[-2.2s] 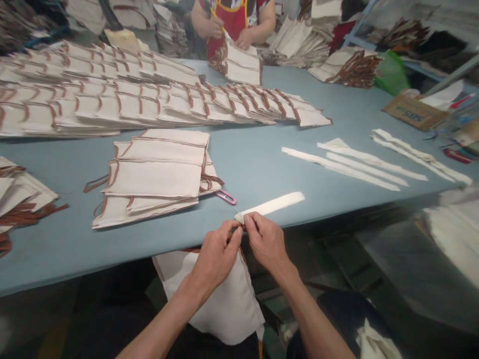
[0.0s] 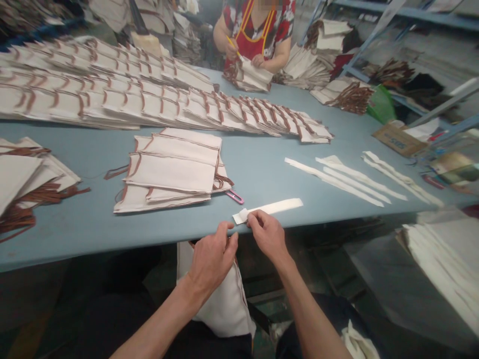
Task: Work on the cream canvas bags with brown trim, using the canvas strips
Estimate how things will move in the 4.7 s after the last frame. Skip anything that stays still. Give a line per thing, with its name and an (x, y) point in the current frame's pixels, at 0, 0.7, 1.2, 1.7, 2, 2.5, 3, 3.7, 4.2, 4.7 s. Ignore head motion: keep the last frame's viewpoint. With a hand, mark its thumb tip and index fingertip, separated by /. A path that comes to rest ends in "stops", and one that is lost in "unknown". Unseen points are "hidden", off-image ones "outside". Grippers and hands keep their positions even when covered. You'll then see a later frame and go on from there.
cream canvas bag with brown trim: (221, 299) (225, 293) (229, 290) (225, 290) (220, 302) (170, 354) outside outside outside outside
cream canvas strip: (272, 207) (279, 202) (304, 199) (310, 199) (318, 199) outside outside outside outside (103, 320)
left hand: (234, 235)/(234, 225) (240, 235)/(240, 217) (239, 236)/(240, 217) (239, 233)/(239, 215) (235, 237)/(236, 221) (189, 264)/(190, 232) outside/(69, 352) (60, 352)/(86, 347) outside outside
right hand: (251, 216)/(249, 226) (314, 189)/(310, 189) (339, 173)/(337, 175) unknown

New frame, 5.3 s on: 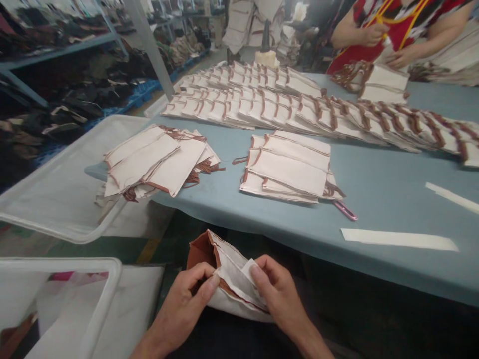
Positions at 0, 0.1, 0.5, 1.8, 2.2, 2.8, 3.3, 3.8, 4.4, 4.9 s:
cream canvas bag with brown trim: (232, 284) (235, 287) (246, 294) (235, 282) (237, 281) (236, 271) (246, 308) (238, 317) (235, 296) (241, 302)
cream canvas strip: (251, 271) (257, 285) (267, 285) (264, 282) (265, 280) (260, 289) (271, 322) (262, 342) (257, 346) (263, 345)
left hand: (219, 276)/(214, 298) (227, 267)/(225, 289) (243, 255)/(243, 285) (245, 253)/(236, 283) (244, 253)/(236, 284) (251, 274)/(257, 286) (249, 283)/(247, 295) (247, 289)/(250, 305) (233, 289)/(254, 300) (236, 276)/(249, 279)
right hand: (251, 266)/(256, 283) (259, 281)/(267, 301) (268, 274)/(274, 301) (258, 267)/(261, 282) (258, 265)/(261, 280) (253, 267)/(263, 283) (259, 264)/(266, 285) (248, 294)/(254, 286) (250, 299)/(266, 300) (254, 285)/(274, 303)

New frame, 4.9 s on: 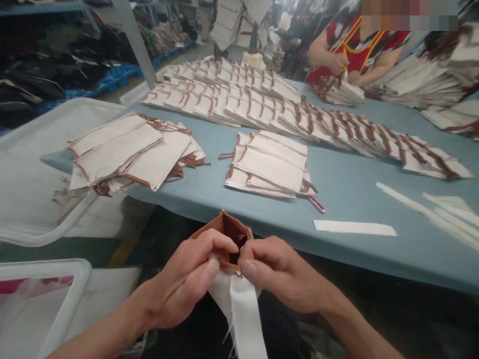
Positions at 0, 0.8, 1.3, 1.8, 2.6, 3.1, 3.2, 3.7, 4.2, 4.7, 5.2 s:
cream canvas bag with brown trim: (226, 284) (239, 301) (242, 307) (207, 304) (251, 308) (241, 291) (242, 290) (242, 299) (234, 307) (229, 303) (234, 300)
cream canvas strip: (246, 319) (237, 337) (235, 344) (141, 330) (189, 334) (205, 306) (206, 305) (198, 333) (179, 351) (176, 348) (183, 341)
left hand: (222, 262)/(234, 264) (236, 293)/(223, 303) (244, 288)/(214, 294) (163, 276)/(128, 294) (247, 271)/(242, 281) (231, 245)/(226, 259) (231, 243)/(227, 256) (245, 266)/(238, 288) (253, 276)/(232, 293) (236, 276)/(226, 286) (238, 270)/(229, 283)
right hand: (239, 267)/(257, 283) (265, 269)/(264, 305) (246, 263)/(264, 277) (259, 274)/(265, 284) (276, 254)/(289, 265) (264, 243)/(274, 257) (262, 247)/(272, 257) (250, 269)/(258, 271) (248, 276)/(256, 276) (249, 270)/(249, 274) (261, 262)/(254, 277)

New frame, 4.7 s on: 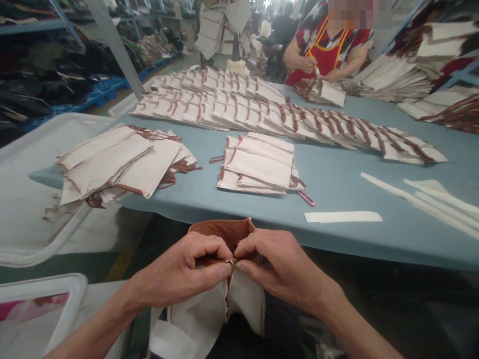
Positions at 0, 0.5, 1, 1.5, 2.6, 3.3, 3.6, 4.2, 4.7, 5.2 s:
cream canvas bag with brown trim: (221, 294) (225, 291) (218, 294) (222, 286) (202, 267) (227, 253) (195, 272) (207, 293) (212, 288) (220, 297)
cream canvas strip: (171, 339) (178, 332) (178, 327) (197, 324) (208, 315) (196, 259) hidden hidden hidden hidden
left hand: (227, 269)/(219, 280) (229, 264)/(220, 277) (218, 260)/(207, 266) (226, 222)/(217, 241) (198, 226)/(193, 252) (220, 204)/(214, 226) (217, 239)/(210, 264) (198, 259)/(196, 275) (200, 261)/(219, 264) (205, 272)/(212, 280)
right hand: (238, 262)/(239, 266) (249, 254)/(243, 268) (236, 251)/(236, 259) (236, 246)/(246, 238) (221, 254)/(224, 261) (242, 227)/(245, 231) (207, 263)/(208, 213) (204, 275)/(225, 271) (215, 262)/(229, 267) (230, 274)/(234, 279)

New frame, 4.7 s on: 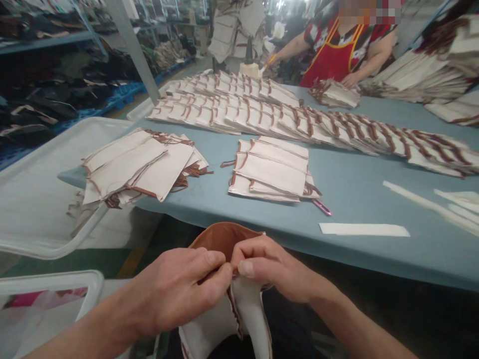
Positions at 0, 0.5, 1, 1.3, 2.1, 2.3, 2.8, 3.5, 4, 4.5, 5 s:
cream canvas bag with brown trim: (228, 304) (236, 315) (229, 323) (230, 314) (230, 303) (241, 323) (230, 305) (243, 327) (237, 328) (238, 323) (244, 323)
left hand: (215, 273)/(234, 277) (220, 286)/(228, 296) (222, 277)/(228, 290) (219, 275)/(217, 290) (219, 271)/(222, 285) (217, 276)/(227, 291) (231, 269)/(223, 288) (219, 288)/(255, 296) (218, 282)/(230, 281) (240, 288)/(227, 306) (253, 287)/(233, 296)
right hand: (231, 276)/(245, 281) (247, 291)/(251, 296) (249, 278)/(253, 287) (249, 271)/(243, 280) (244, 275)/(244, 283) (246, 281)/(258, 289) (249, 274)/(257, 284) (254, 285)/(255, 290) (257, 293)/(262, 304) (250, 296)/(254, 305) (260, 288)/(262, 305)

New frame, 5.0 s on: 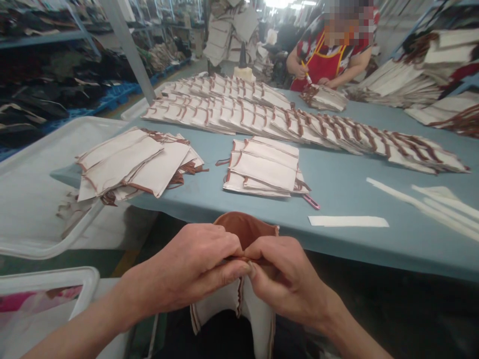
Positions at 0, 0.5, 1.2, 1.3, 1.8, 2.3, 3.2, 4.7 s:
cream canvas bag with brown trim: (236, 294) (239, 299) (225, 293) (220, 292) (253, 301) (245, 293) (233, 291) (236, 293)
left hand: (244, 263)/(226, 274) (259, 260)/(229, 282) (210, 257)/(180, 273) (204, 250)/(176, 268) (243, 275)/(239, 273) (228, 257)/(241, 265) (219, 255)/(225, 263) (226, 250)/(222, 258)
right hand: (251, 265)/(252, 279) (247, 279)/(259, 285) (278, 280)/(284, 277) (274, 280)/(280, 276) (246, 278)/(262, 274) (248, 263)/(262, 270) (245, 260)/(246, 262) (240, 255)/(243, 266)

